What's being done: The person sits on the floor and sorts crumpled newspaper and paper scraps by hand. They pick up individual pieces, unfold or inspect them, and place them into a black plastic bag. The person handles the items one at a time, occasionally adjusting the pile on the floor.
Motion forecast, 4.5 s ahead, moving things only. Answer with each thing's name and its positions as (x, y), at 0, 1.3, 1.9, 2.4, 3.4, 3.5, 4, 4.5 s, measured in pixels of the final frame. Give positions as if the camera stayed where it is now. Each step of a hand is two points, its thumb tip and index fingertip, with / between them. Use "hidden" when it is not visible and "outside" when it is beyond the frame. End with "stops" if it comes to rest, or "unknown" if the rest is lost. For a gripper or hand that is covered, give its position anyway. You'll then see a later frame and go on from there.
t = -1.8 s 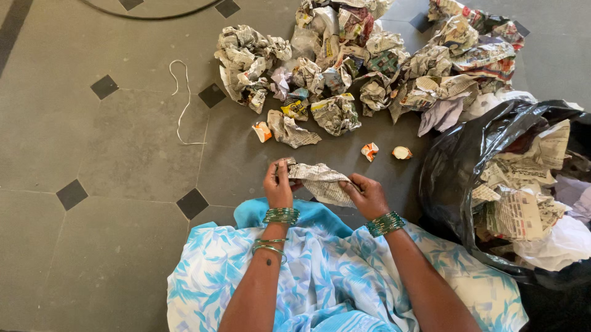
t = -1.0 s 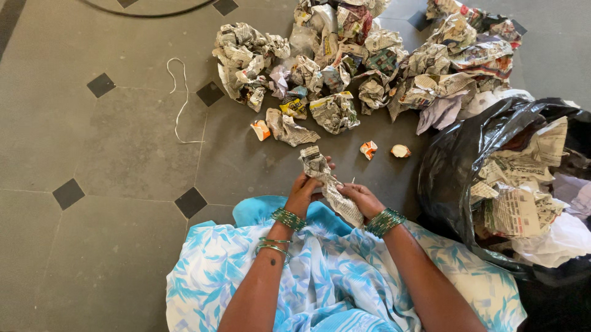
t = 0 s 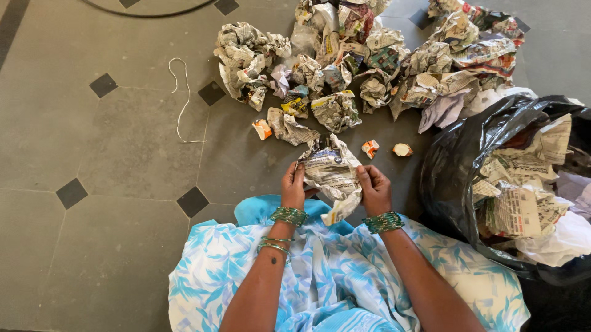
printed newspaper sheet: (332, 175) (345, 178) (331, 169) (352, 185) (337, 193) (337, 193) (338, 190) (324, 179)
left hand: (300, 166)/(308, 163) (318, 185)/(326, 168) (315, 185)/(302, 146) (331, 200)/(332, 161) (309, 170)/(308, 151) (308, 168)/(307, 149) (344, 191)/(333, 160) (313, 170)/(318, 162)
right hand: (360, 169)/(355, 174) (370, 172)/(370, 156) (358, 191)/(358, 152) (359, 177)/(360, 159) (351, 199)/(353, 151) (353, 199)/(353, 150) (342, 191)/(346, 162) (314, 225)/(314, 188)

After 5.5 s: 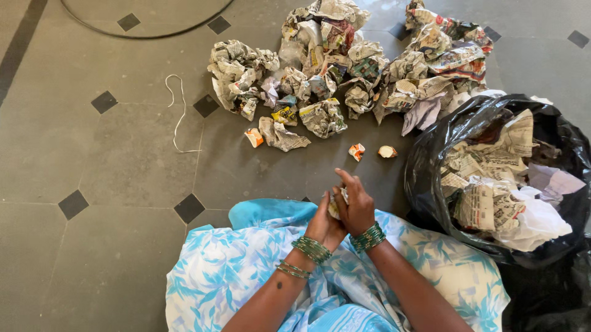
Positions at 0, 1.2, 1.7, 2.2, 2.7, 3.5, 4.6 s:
crushed orange and white paper cup: (356, 151) (356, 151) (356, 151) (356, 151) (356, 151) (356, 151) (329, 185)
crushed orange paper cup with round base: (387, 151) (387, 151) (387, 151) (387, 151) (387, 151) (379, 152) (342, 202)
left hand: (325, 196)/(347, 194) (455, 225)/(444, 176) (458, 224)/(449, 166) (438, 233)/(434, 175) (449, 232)/(429, 178) (350, 174)/(348, 149) (325, 198)/(326, 185)
right hand: (336, 189)/(339, 172) (444, 222)/(457, 171) (425, 193)/(432, 159) (435, 207)/(439, 165) (475, 189)/(501, 143) (372, 172)/(371, 146) (344, 203)/(341, 192)

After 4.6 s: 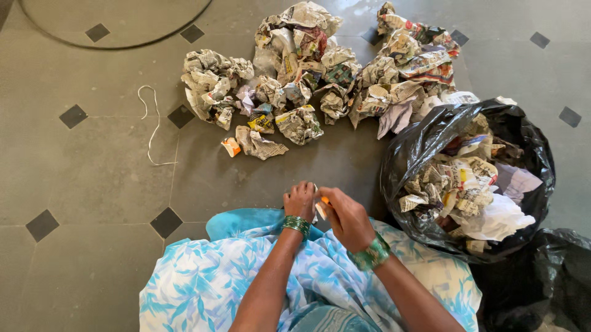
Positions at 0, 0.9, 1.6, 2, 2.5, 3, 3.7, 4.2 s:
crushed orange and white paper cup: (313, 188) (286, 199) (285, 198) (301, 199) (456, 224) (465, 240) stops
crushed orange paper cup with round base: (323, 207) (458, 166) (455, 170) (490, 163) stops
crushed orange and white paper cup: (231, 147) (231, 147) (231, 147) (231, 147) (231, 147) (231, 147) (236, 144) (245, 160)
left hand: (311, 201)/(311, 188) (291, 199)/(284, 191) (290, 198)/(284, 191) (299, 202)/(299, 187) (449, 237)/(441, 201) (429, 248)/(421, 203) (247, 164)/(242, 144) (247, 168)/(243, 162)
right hand: (326, 207)/(323, 196) (424, 194)/(440, 151) (448, 194)/(443, 167) (512, 185)/(504, 149) (439, 224)/(440, 194) (451, 227)/(466, 180) (318, 233)/(304, 224) (312, 214)/(303, 207)

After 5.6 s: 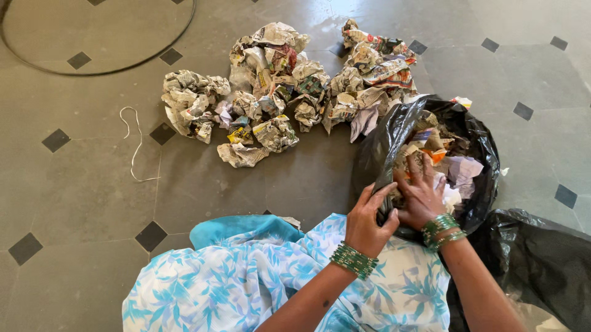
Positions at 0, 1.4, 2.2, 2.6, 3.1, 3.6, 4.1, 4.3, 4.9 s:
newspaper scrap with purple advert: (242, 155) (242, 155) (242, 155) (239, 153) (250, 164) (264, 188) (264, 195) (268, 195) (271, 190)
crumpled newspaper with yellow edge: (275, 134) (275, 134) (275, 134) (269, 130) (271, 147) (289, 183) (297, 167) stops
left hand: (395, 212)/(393, 182) (395, 223)/(393, 184) (288, 187)/(285, 164) (258, 183)/(251, 157) (262, 188)/(253, 170) (271, 208)/(264, 182) (280, 232)/(276, 210) (282, 223)/(281, 208) (271, 200)/(267, 185)
right hand: (394, 214)/(394, 171) (421, 194)/(424, 156) (309, 189)/(300, 160) (275, 167)/(262, 138) (282, 171)/(271, 145) (301, 210)/(294, 175) (281, 208)/(281, 189) (283, 202)/(281, 188) (287, 193)/(290, 185)

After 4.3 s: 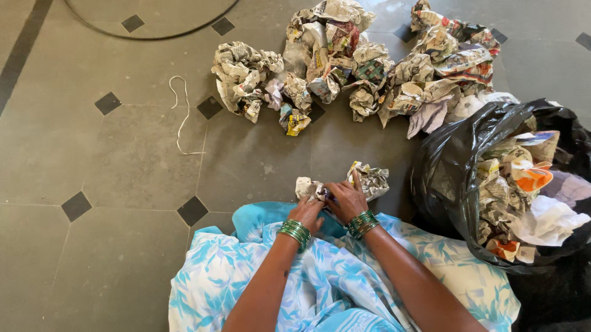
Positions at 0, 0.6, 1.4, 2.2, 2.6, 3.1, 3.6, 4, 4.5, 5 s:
newspaper scrap with purple advert: (313, 191) (317, 187) (326, 186) (330, 172) (333, 158) (306, 169) (332, 186) (347, 175) (313, 173) (306, 191)
crumpled newspaper with yellow edge: (369, 181) (369, 181) (369, 181) (369, 181) (369, 181) (369, 181) (369, 181) (369, 181) (369, 181) (355, 194)
left hand: (322, 221)/(322, 204) (314, 196)/(311, 179) (304, 168)/(306, 171) (300, 164)/(299, 171) (299, 167)/(316, 168) (304, 173)/(310, 177) (325, 184)/(324, 186) (315, 174)/(314, 173) (295, 173)/(298, 164) (314, 178)/(304, 171)
right hand: (327, 200)/(326, 184) (332, 191)/(336, 182) (353, 173)/(357, 173) (357, 173)/(355, 170) (341, 181)/(334, 168) (323, 189)/(319, 169) (338, 179)/(337, 177) (365, 167)/(366, 162) (347, 177)/(353, 160) (364, 202)/(368, 172)

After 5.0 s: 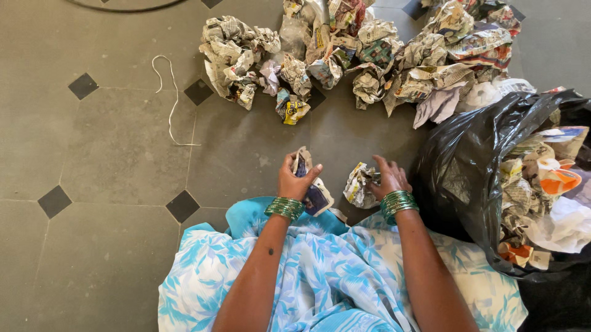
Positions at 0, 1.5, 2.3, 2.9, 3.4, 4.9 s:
crumpled newspaper with yellow edge: (364, 185) (380, 195) (380, 195) (380, 195) (370, 179) (333, 208)
left hand: (318, 166)/(307, 158) (437, 249)/(436, 219) (502, 267)/(499, 216) (452, 249)/(449, 219) (363, 197)/(358, 180) (299, 181)/(304, 179)
right hand: (370, 189)/(374, 157) (553, 253)/(511, 264) (467, 204)/(468, 165) (515, 199)/(521, 155) (412, 234)/(406, 211) (359, 209)/(352, 185)

